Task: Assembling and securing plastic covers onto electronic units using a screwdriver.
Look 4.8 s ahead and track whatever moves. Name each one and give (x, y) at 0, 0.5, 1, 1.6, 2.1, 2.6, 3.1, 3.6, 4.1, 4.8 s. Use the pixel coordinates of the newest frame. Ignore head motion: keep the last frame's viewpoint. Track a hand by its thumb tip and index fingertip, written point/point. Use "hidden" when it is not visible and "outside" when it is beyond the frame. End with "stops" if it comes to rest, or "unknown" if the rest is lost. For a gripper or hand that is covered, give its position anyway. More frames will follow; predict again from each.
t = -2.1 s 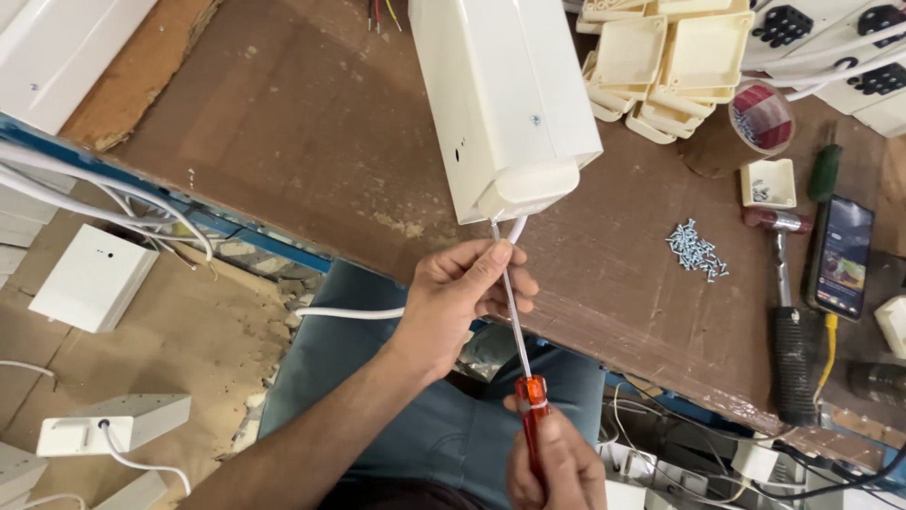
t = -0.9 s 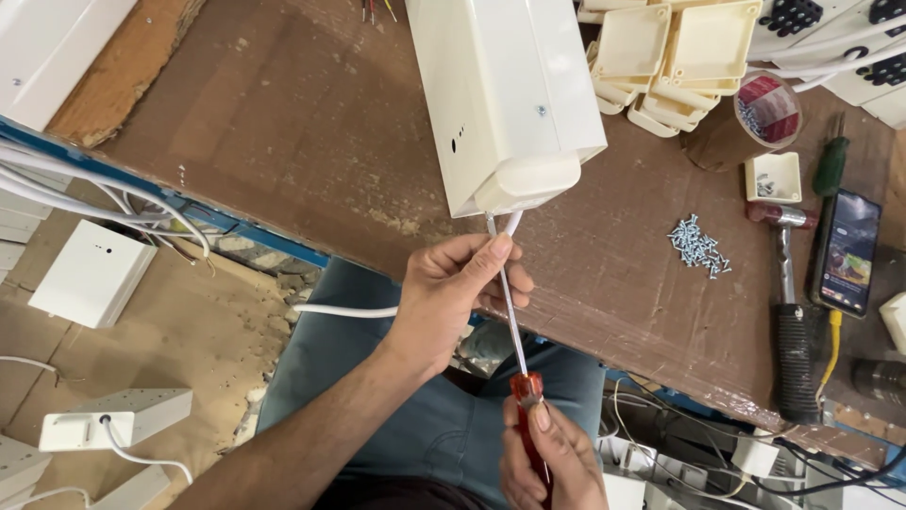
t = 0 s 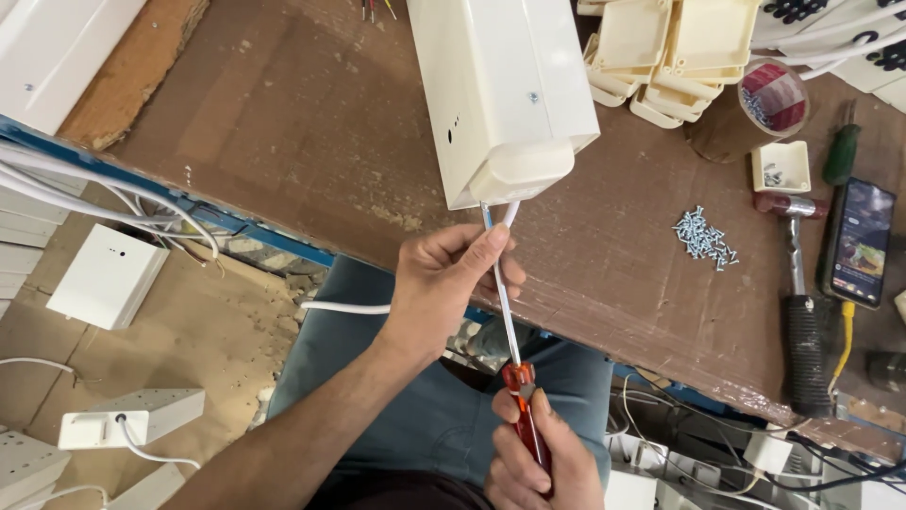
red-handled screwdriver: (517, 366) (501, 365) (594, 286) (622, 247) stops
white electronic unit with cable: (500, 85) (500, 85) (500, 85) (506, 53) (505, 58) (500, 59) (458, 32) (402, 86) (411, 59) (459, 36)
left hand: (494, 234)/(510, 249) (488, 235)/(505, 237) (478, 239)/(485, 228) (477, 259)/(475, 244) (475, 265)/(469, 250) (477, 259)/(470, 246) (471, 263)/(476, 235) (473, 284)/(467, 242) (474, 304)/(469, 270) (463, 272)/(403, 176)
right hand: (545, 393)/(511, 416) (532, 407)/(487, 421) (607, 336)/(639, 314) (523, 182)/(492, 219) (532, 179)/(488, 202) (535, 179)/(485, 204) (496, 230)/(550, 207) (437, 187)/(501, 150) (439, 204)/(508, 151) (439, 209)/(526, 148)

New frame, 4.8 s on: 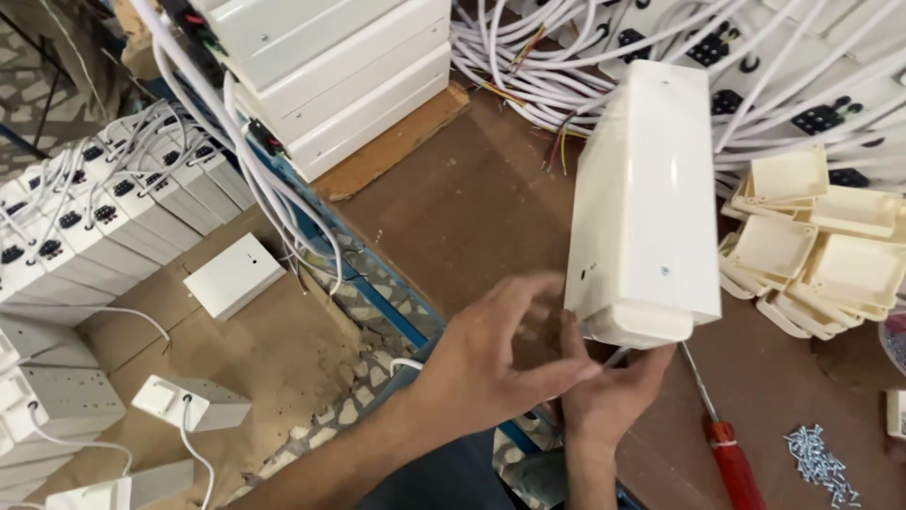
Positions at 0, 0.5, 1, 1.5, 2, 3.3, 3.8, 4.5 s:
white electronic unit with cable: (644, 205) (567, 178) (533, 194) (465, 181) (442, 176) (573, 294) (557, 317) (431, 165)
left hand: (589, 377)/(560, 283) (572, 306)/(493, 211) (499, 269)/(452, 219) (375, 197)/(372, 201) (337, 176)/(347, 180) (519, 438)/(561, 415) (427, 339)/(417, 309) (341, 200)/(353, 244)
right hand: (563, 316)/(655, 299) (545, 327)/(608, 287) (543, 331)/(587, 302) (558, 313)/(588, 299) (560, 309)/(576, 306) (633, 345)/(608, 324) (606, 348)/(594, 322) (471, 167)/(471, 169)

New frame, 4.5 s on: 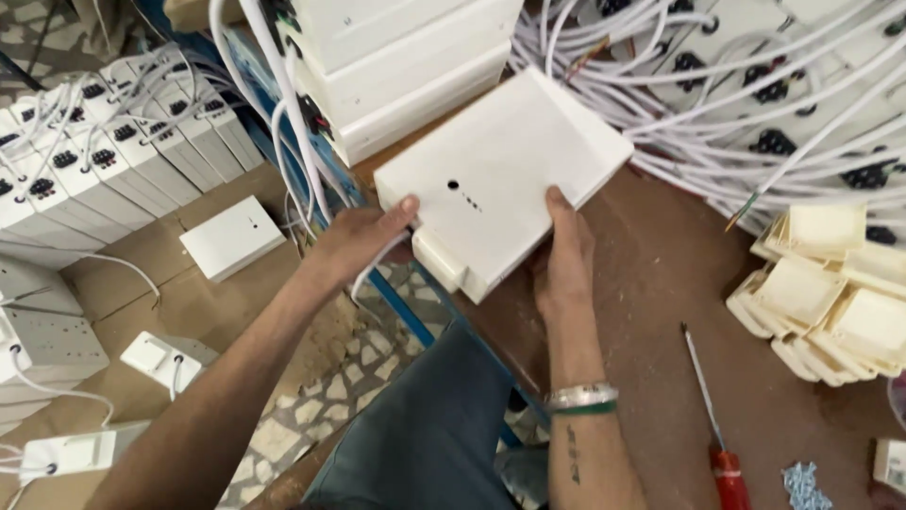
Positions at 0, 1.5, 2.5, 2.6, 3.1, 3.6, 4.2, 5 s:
white electronic unit with cable: hidden outside outside outside outside outside outside (694, 324)
left hand: (411, 206)/(406, 248) (427, 208)/(427, 239) (420, 216)/(422, 256) (422, 215)/(426, 255) (426, 224)/(401, 247) outside outside (720, 410)/(661, 248)
right hand: (558, 192)/(544, 188) (605, 227)/(609, 214) (646, 208)/(654, 215) (651, 213)/(657, 218) (626, 240)/(634, 239) (637, 206)/(640, 206) outside (707, 417)/(668, 356)

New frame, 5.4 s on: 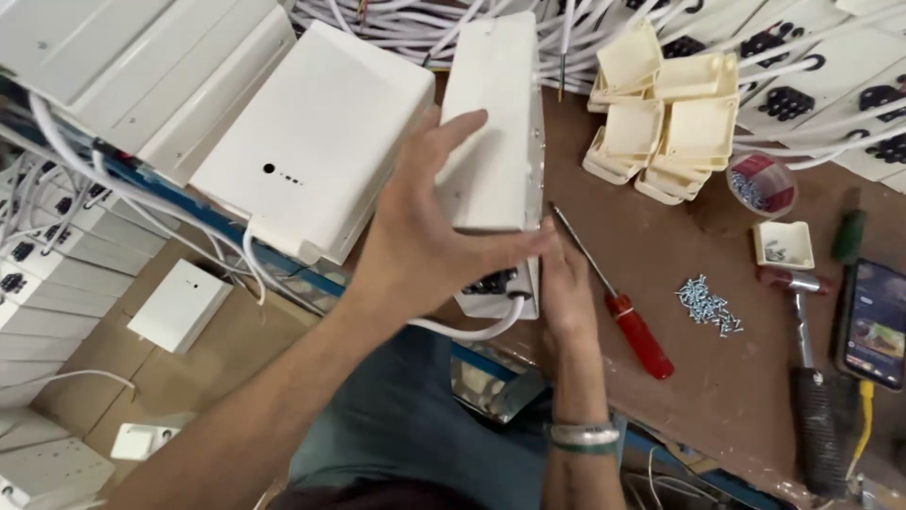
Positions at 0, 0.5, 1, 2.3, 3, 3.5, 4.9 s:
red-handled screwdriver: (616, 299) (616, 299) (616, 299) (616, 299) (603, 322) (681, 383) (534, 470)
white electronic unit with cable: (493, 149) (545, 171) (543, 146) (530, 121) (521, 150) stops
cream plastic cover: hidden hidden hidden (701, 162) (522, 365) (511, 387) (484, 338)
left hand: (543, 241)/(475, 111) (595, 282)/(519, 156) (549, 223)/(533, 138) (528, 264)/(516, 169) (528, 398)/(536, 369) (518, 415)/(529, 369) (506, 297)/(527, 311)
right hand: (553, 222)/(528, 217) (603, 268)/(581, 224) (603, 219)/(575, 205) (731, 162)/(729, 152) (610, 340)/(627, 329) (665, 387)/(665, 380) (539, 482)/(516, 469)

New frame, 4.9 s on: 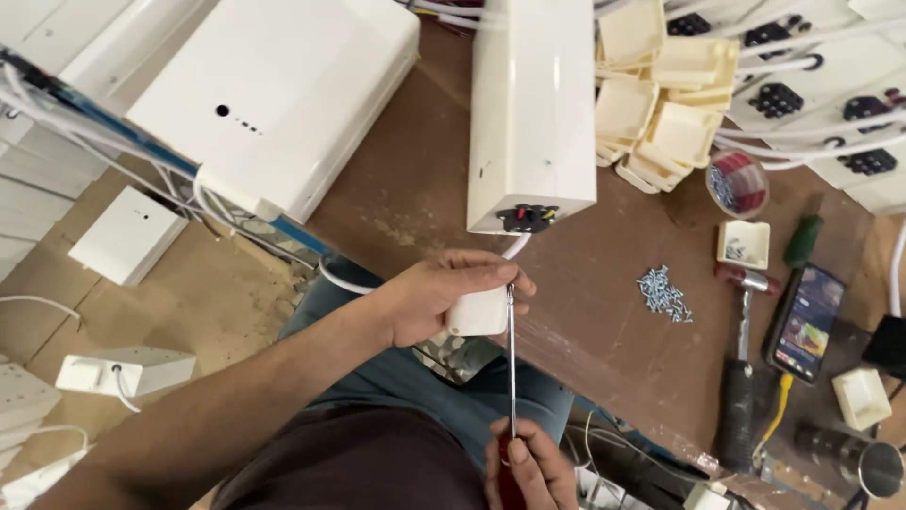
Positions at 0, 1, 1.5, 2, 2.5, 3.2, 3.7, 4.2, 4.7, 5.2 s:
red-handled screwdriver: (512, 432) (501, 410) (503, 410) (514, 410) (518, 416) (516, 417) (532, 413) (554, 404) (564, 392) (558, 372)
cream plastic cover: (478, 309) (458, 299) (464, 291) (467, 283) (432, 225) (445, 222) (493, 246) (523, 231) (522, 225) (520, 207)
left hand: (505, 270)/(523, 285) (478, 247)/(498, 263) (484, 242)/(498, 252) (472, 254)/(502, 239) (437, 229)/(463, 196) (453, 225)/(439, 185) (507, 259)/(481, 221) (510, 240)/(513, 230) (510, 234)/(510, 227) (515, 221)/(517, 222)
right hand: (516, 444)/(495, 430) (493, 423)/(498, 397) (507, 429)/(504, 385) (528, 445)/(515, 413) (535, 451)/(524, 417) (533, 452)/(523, 417) (539, 447)/(541, 416) (543, 441)/(563, 399) (550, 419)/(579, 396) (562, 401)/(561, 372)

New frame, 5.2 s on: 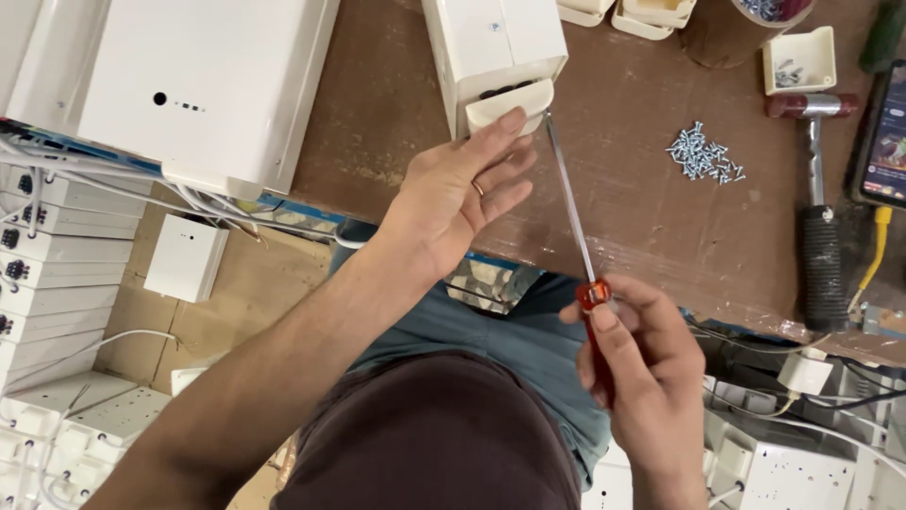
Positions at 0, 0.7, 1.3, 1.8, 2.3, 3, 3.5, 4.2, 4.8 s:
red-handled screwdriver: (592, 283) (586, 296) (592, 290) (594, 293) (586, 295) (583, 296) (572, 298) (587, 303) (577, 297)
left hand: (509, 128)/(516, 131) (555, 177)/(574, 185) (559, 180)/(586, 188) (564, 181)/(587, 192) (562, 182)/(582, 193) (559, 176)/(582, 188) (557, 178)/(574, 192) (564, 178)/(580, 194) (564, 166)/(573, 185)
right hand: (605, 314)/(601, 283) (602, 365)/(571, 345) (638, 348)/(581, 353) (631, 345)/(582, 370) (601, 357)/(559, 364) (618, 348)/(556, 342) (576, 340)/(574, 315) (615, 348)/(558, 343) (614, 341)/(562, 343)

